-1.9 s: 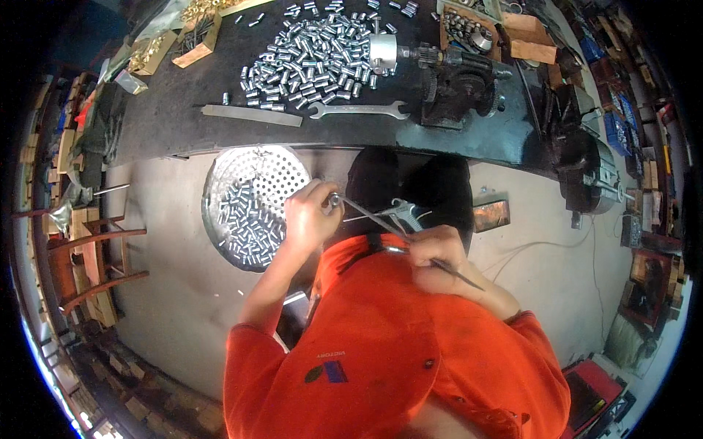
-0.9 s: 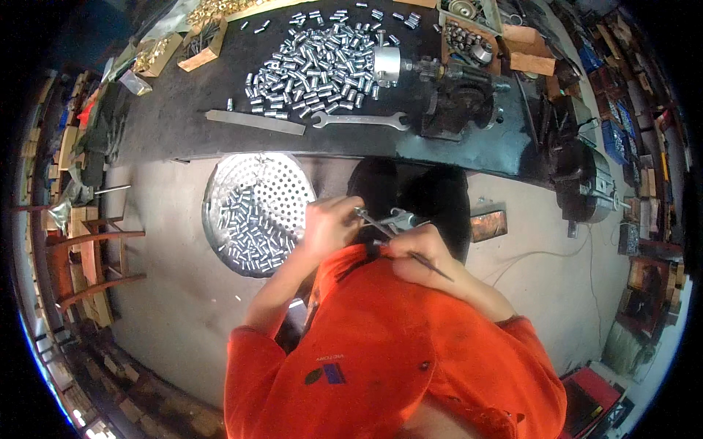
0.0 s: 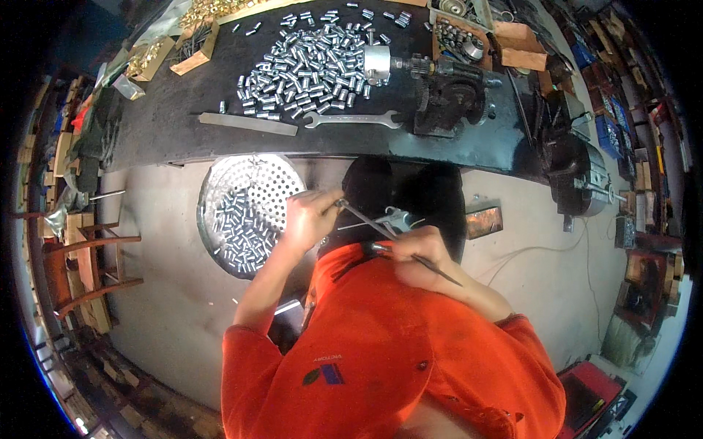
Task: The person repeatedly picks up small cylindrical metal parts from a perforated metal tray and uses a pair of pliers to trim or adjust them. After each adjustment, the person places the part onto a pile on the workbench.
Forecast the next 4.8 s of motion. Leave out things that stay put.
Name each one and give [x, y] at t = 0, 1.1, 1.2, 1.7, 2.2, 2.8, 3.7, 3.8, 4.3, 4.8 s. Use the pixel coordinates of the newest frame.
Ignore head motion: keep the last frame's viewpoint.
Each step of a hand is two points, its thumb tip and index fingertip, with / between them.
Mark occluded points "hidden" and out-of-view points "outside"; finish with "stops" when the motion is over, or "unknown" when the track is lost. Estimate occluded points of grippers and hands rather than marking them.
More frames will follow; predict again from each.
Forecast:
thin metal hand file: [398, 240] [415, 222] [401, 215] [388, 217] [388, 219] [397, 226] [391, 222] stops
small cylindrical metal part: hidden hidden hidden hidden hidden hidden [337, 218] [340, 219] [355, 220] [359, 218]
shiny metal test fitting: [380, 249] [389, 225] [390, 223] [389, 220] hidden hidden [372, 224] [368, 223] [369, 224] [373, 222]
left hand: [335, 205]/[341, 194] [371, 192]/[374, 188] [383, 213]/[389, 214] [384, 215]/[393, 216] [328, 194]/[332, 194] [259, 214]/[257, 206] [325, 204]/[340, 211] [328, 203]/[343, 215] [357, 224]/[360, 213] [340, 221]/[346, 212]
right hand: [397, 263]/[414, 258] [404, 230]/[416, 234] [399, 233]/[413, 235] [399, 233]/[407, 240] [394, 242]/[407, 242] [398, 246]/[412, 246] [390, 243]/[404, 239] [385, 247]/[398, 241] [380, 242]/[392, 240] [384, 241]/[401, 239]

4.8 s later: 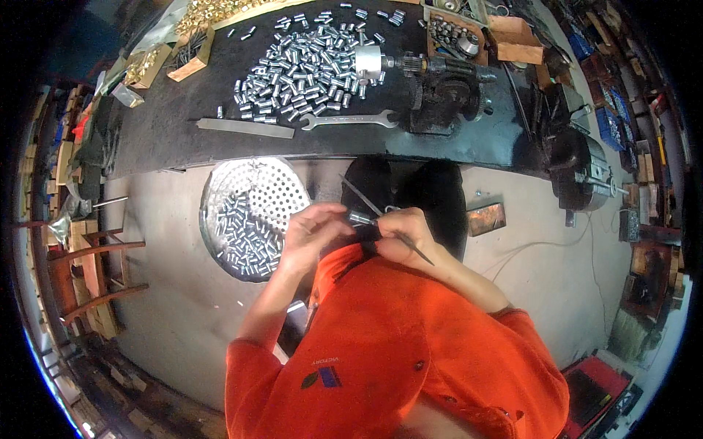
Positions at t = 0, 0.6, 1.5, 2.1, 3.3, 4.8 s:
thin metal hand file: [387, 219] [387, 220] [390, 242] [409, 222] [398, 231] [388, 222]
small cylindrical metal part: [357, 218] [361, 218] [332, 204] [315, 124] hidden hidden
shiny metal test fitting: [371, 222] [376, 222] [368, 251] hidden hidden hidden
left hand: [339, 222]/[345, 213] [370, 220]/[372, 214] [330, 210]/[333, 198] [314, 130]/[316, 118] [264, 223]/[260, 220] [367, 225]/[370, 218]
right hand: [383, 240]/[399, 239] [381, 238]/[397, 241] [390, 266]/[405, 262] [407, 249]/[422, 248] [403, 252]/[417, 251] [389, 246]/[398, 245]

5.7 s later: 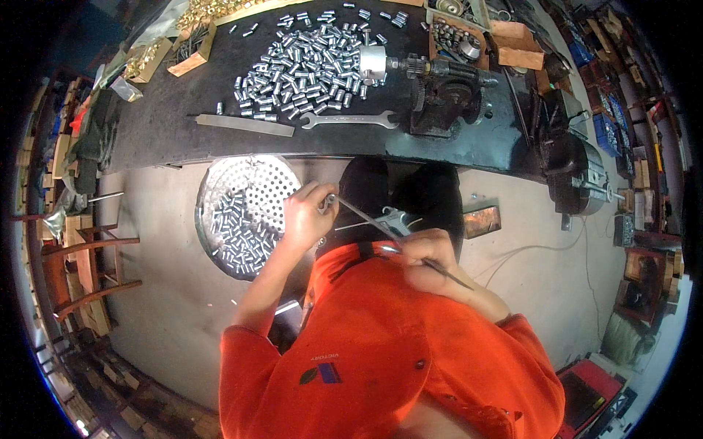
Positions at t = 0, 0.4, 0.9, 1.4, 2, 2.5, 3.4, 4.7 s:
thin metal hand file: [402, 243] [389, 236] [410, 219] [405, 215] [392, 209] [395, 214] [394, 218] [385, 226]
small cylindrical metal part: [331, 199] [355, 210] [306, 77] hidden hidden hidden hidden hidden
shiny metal test fitting: [390, 249] hidden hidden hidden [386, 214] hidden hidden [367, 227]
left hand: [332, 202]/[333, 193] [349, 218]/[352, 203] [305, 90]/[303, 73] [350, 199]/[358, 184] [375, 210]/[388, 208] [292, 216]/[296, 208] [264, 224]/[260, 222] [340, 207]/[350, 222]
right hand: [406, 267]/[425, 260] [376, 246]/[391, 245] [409, 237]/[422, 243] [400, 232]/[414, 233] [398, 229]/[409, 233] [404, 233]/[413, 240] [401, 238]/[410, 243] [382, 249]/[395, 245]

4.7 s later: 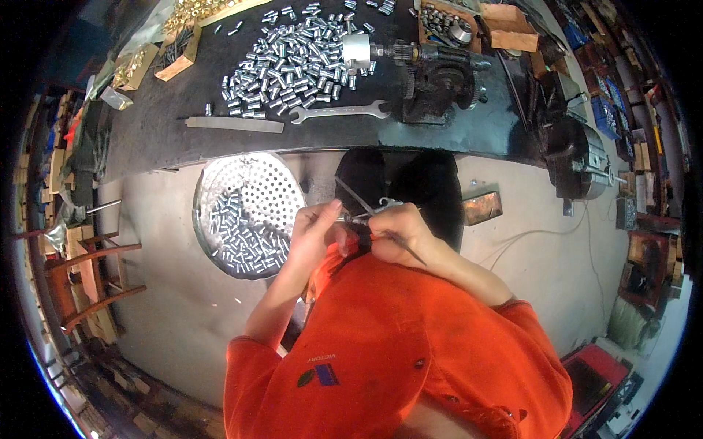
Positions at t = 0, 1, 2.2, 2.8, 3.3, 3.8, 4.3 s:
thin metal hand file: [380, 219] [398, 236] [392, 237] [388, 224] [409, 215] [396, 218] [395, 218]
small cylindrical metal part: [344, 218] [320, 196] [318, 187] [358, 204] [260, 54] hidden hidden
shiny metal test fitting: [361, 221] [383, 243] [375, 249] hidden hidden hidden hidden
left hand: [334, 202]/[346, 217] [321, 202]/[322, 188] [318, 190]/[319, 179] [350, 206]/[355, 190] [276, 58]/[272, 44] [248, 223]/[249, 215] [265, 226]/[262, 221]
right hand: [378, 242]/[391, 238] [401, 260]/[420, 253] [398, 265]/[417, 258] [375, 233]/[391, 232] [411, 237]/[426, 240] [403, 236]/[417, 240] [399, 241]/[414, 240]

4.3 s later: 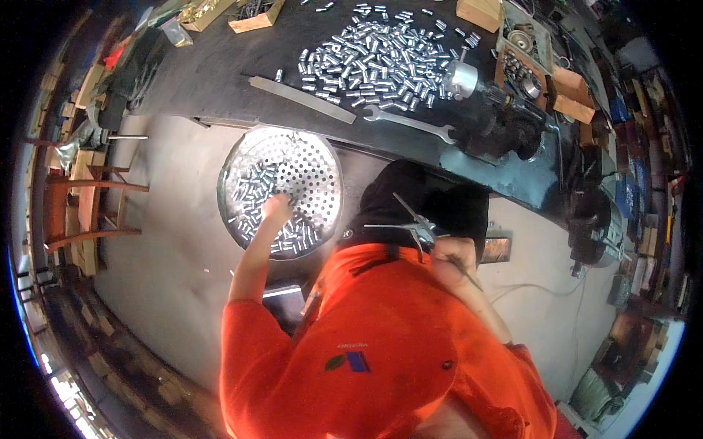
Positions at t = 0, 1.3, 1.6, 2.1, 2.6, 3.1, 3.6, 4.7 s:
thin metal hand file: [437, 238] [434, 239] [431, 233] [430, 233] [430, 229] [442, 233] [438, 255] [450, 228]
small cylindrical metal part: hidden [403, 229] [407, 232] [411, 228] [411, 229] [379, 184] [369, 194] [409, 170]
shiny metal test fitting: hidden [420, 236] hidden hidden hidden hidden [421, 261] hidden
left hand: [290, 207]/[288, 202] [397, 217]/[404, 223] [401, 225]/[406, 219] [405, 223]/[408, 218] [411, 217]/[409, 220] [388, 196]/[391, 188] [367, 200]/[373, 189] [409, 162]/[415, 152]
right hand: [435, 261]/[449, 263] [426, 262]/[442, 258] [423, 257]/[436, 257] [420, 250]/[430, 251] [422, 243]/[425, 247] [453, 248]/[467, 257] [436, 279]/[453, 282] [443, 244]/[456, 251]

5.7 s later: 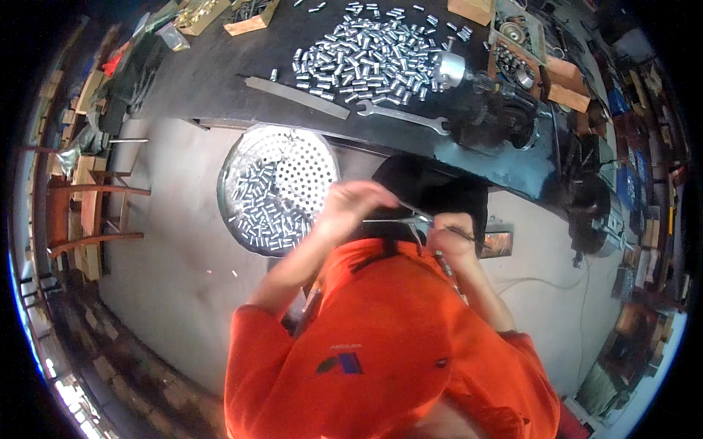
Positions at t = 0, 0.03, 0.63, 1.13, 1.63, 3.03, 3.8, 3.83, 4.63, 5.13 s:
thin metal hand file: [434, 221] [428, 216] [426, 220] [425, 225] [429, 229] [432, 248] [419, 244] [420, 243] [446, 238] [438, 239]
small cylindrical metal part: hidden hidden hidden [374, 220] [385, 219] [363, 194] [389, 213] [391, 217] [325, 33] hidden
shiny metal test fitting: hidden hidden hidden [409, 226] [409, 223] [416, 255] hidden hidden hidden hidden
left hand: [381, 198]/[389, 194] [357, 192]/[364, 186] [291, 216]/[288, 216] [363, 209]/[374, 210] [376, 202]/[390, 216] [364, 198]/[368, 187] [387, 225]/[391, 210] [390, 225]/[393, 210] [333, 37]/[331, 27] [276, 198]/[277, 204]
right hand: [436, 234]/[442, 244] [437, 234]/[442, 245] [433, 241]/[440, 249] [420, 241]/[432, 244] [423, 243]/[435, 246] [430, 276]/[449, 270] [409, 251]/[420, 254] [408, 248]/[419, 251] [443, 258]/[451, 264] [438, 260]/[450, 259]

